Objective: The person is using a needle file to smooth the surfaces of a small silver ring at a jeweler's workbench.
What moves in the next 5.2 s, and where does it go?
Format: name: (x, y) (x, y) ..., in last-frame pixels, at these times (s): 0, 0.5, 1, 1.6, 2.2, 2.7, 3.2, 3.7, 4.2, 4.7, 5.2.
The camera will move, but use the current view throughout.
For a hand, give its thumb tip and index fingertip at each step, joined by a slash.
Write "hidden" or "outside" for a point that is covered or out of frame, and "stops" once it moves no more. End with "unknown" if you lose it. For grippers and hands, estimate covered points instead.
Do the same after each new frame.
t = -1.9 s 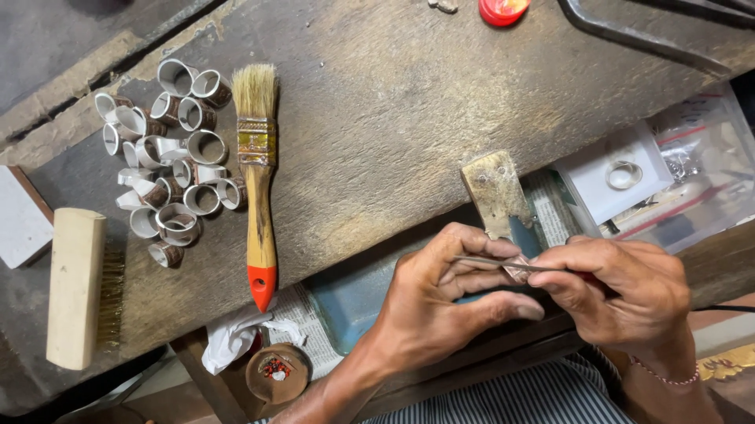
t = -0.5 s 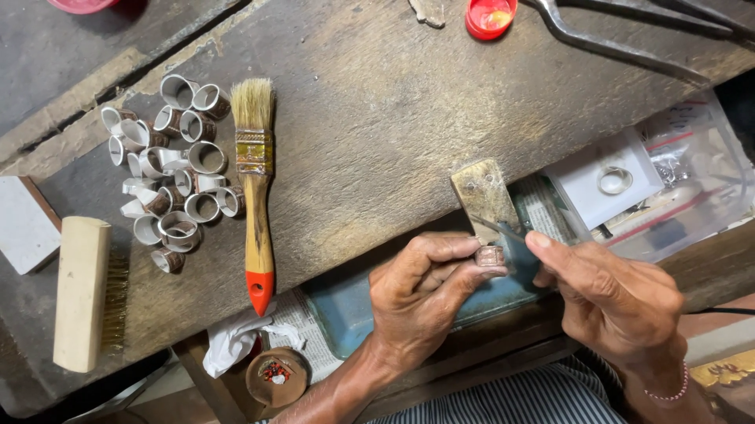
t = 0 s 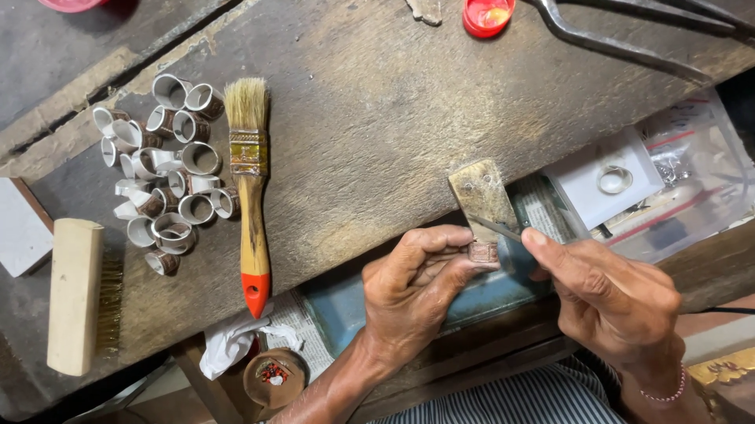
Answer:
needle file with red handle: (514, 236) (511, 236) (514, 259) (520, 257) (513, 258) (496, 253) (508, 257) (499, 254) (499, 253) (506, 255) (498, 252)
left hand: (481, 262)/(465, 237) (480, 259)/(475, 232) (477, 257)/(478, 242) (480, 255)/(475, 250) (468, 254)/(471, 241) (472, 256)/(481, 239) (469, 255)/(467, 248) (475, 261)/(485, 242) (471, 256)/(476, 248) (470, 258)/(467, 251) (474, 262)/(480, 246)
right hand: (557, 257)/(532, 238) (548, 269)/(527, 233) (589, 266)/(532, 260) (613, 267)/(539, 258) (591, 274)/(533, 257) (573, 260)/(514, 246) (594, 279)/(521, 246) (577, 255)/(518, 247) (583, 260)/(512, 246) (591, 275)/(519, 246) (571, 249)/(513, 243)

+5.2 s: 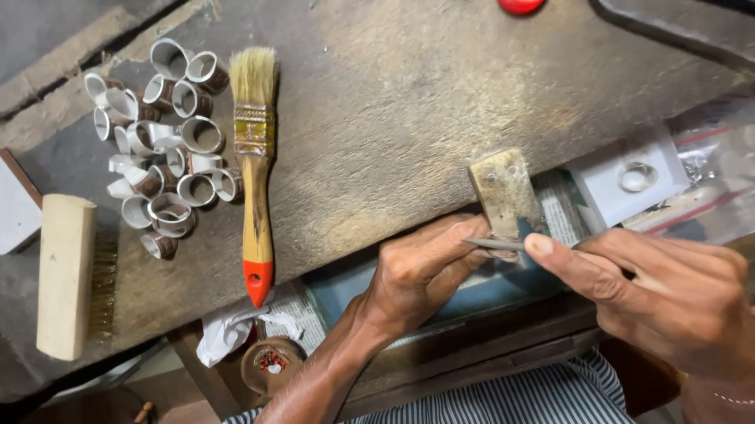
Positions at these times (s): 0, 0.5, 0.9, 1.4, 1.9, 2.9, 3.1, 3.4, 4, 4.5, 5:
needle file with red handle: (519, 246) (528, 250) (530, 251) (516, 241) (527, 255) (536, 247) (524, 240) (524, 245) (526, 253) (527, 261) (523, 255)
right hand: (597, 246)/(539, 238) (605, 261)/(547, 248) (593, 266)/(547, 246) (591, 240)/(532, 234) (603, 261)/(547, 244) (609, 274)/(562, 247) (599, 249)/(542, 232) (607, 251)/(543, 239) (611, 259)/(544, 245) (609, 265)/(545, 258) (613, 250)/(537, 245)

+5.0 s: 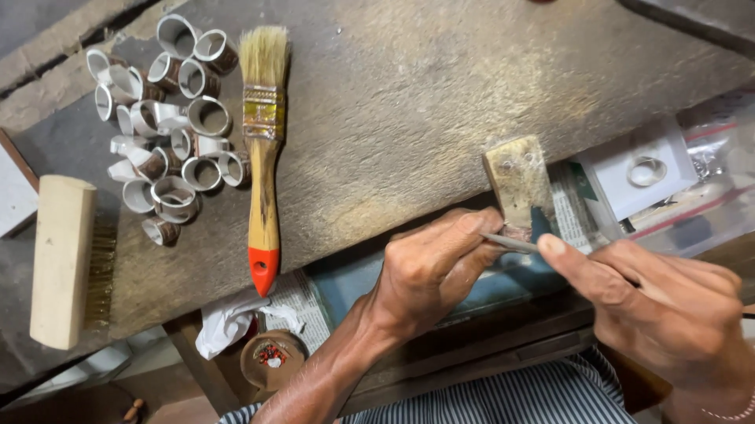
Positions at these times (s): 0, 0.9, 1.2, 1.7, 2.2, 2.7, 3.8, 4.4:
needle file with red handle: (532, 247) (532, 237) (535, 235) (548, 236) (537, 234) (542, 236) (546, 243) (535, 239)
left hand: (501, 242)/(500, 225) (503, 243)/(517, 239) (508, 243)/(519, 241) (503, 242)/(504, 229) (503, 240)/(513, 224) (506, 245)/(512, 236) (507, 247)/(516, 243) (502, 245)/(506, 238)
right hand: (623, 243)/(547, 237) (597, 247)/(546, 231) (591, 246)/(551, 228) (609, 239)/(564, 231) (602, 237)/(554, 224) (596, 242)/(559, 231) (616, 241)/(564, 234) (623, 247)/(552, 234)

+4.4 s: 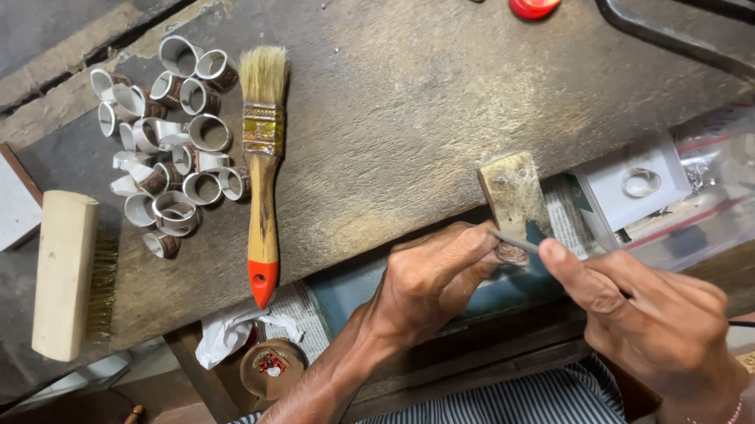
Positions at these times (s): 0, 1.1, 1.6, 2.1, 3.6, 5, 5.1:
small silver ring: (511, 253) (520, 272) (483, 286) (445, 288) (449, 306) (453, 290) (458, 295)
needle file with red handle: (534, 249) (549, 200) (548, 175) (548, 148) (517, 102) stops
left hand: (502, 255)/(507, 248) (512, 283)/(512, 269) (477, 299)/(488, 278) (440, 315)/(460, 262) (437, 310)/(466, 315) (456, 321)/(444, 308) (461, 322)/(454, 307)
right hand: (622, 257)/(552, 244) (643, 260)/(588, 215) unknown

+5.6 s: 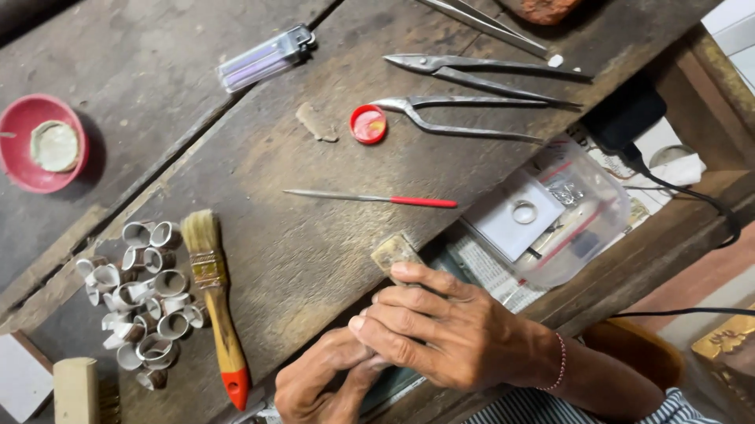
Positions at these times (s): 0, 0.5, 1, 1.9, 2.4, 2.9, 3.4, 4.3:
small silver ring: hidden hidden hidden hidden (276, 393) (264, 359) stops
left hand: (387, 357)/(382, 349) (386, 361)/(374, 352) (385, 354)/(361, 347) (310, 385)/(318, 357) (293, 392)/(273, 373) (282, 374)/(251, 352) (285, 368)/(255, 342) (285, 366)/(254, 340)
right hand: (387, 349)/(362, 327) (390, 349)/(370, 325) (387, 348)/(366, 323) (407, 345)/(392, 316) (432, 314)/(404, 310) (350, 338)/(356, 334) (352, 331)/(346, 327) (353, 329)/(347, 325)

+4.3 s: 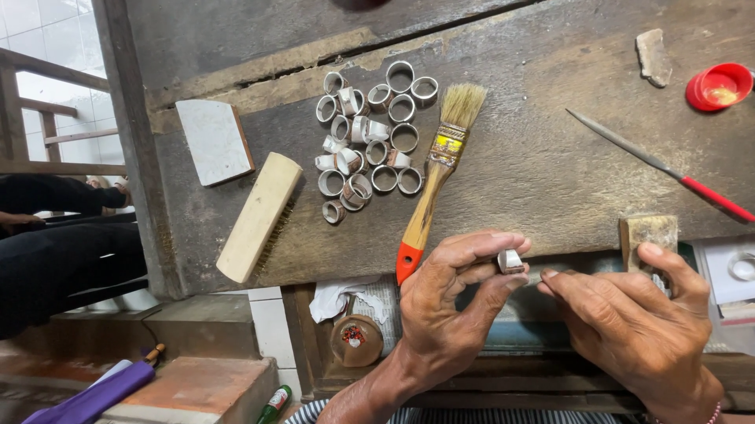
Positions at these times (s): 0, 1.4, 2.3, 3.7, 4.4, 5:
small silver ring: (510, 261) (510, 269) (553, 287) (549, 292) (552, 287) (542, 282)
left hand: (519, 280)/(505, 242) (513, 280)/(506, 249) (537, 296)/(553, 266) (547, 311)/(555, 281) (534, 313)/(530, 293) (536, 322)/(518, 297)
right hand: (555, 283)/(552, 276) (552, 282)/(549, 274) (580, 298)/(571, 287) (586, 299)/(572, 284) (586, 273)/(582, 263) (574, 292)/(567, 274)

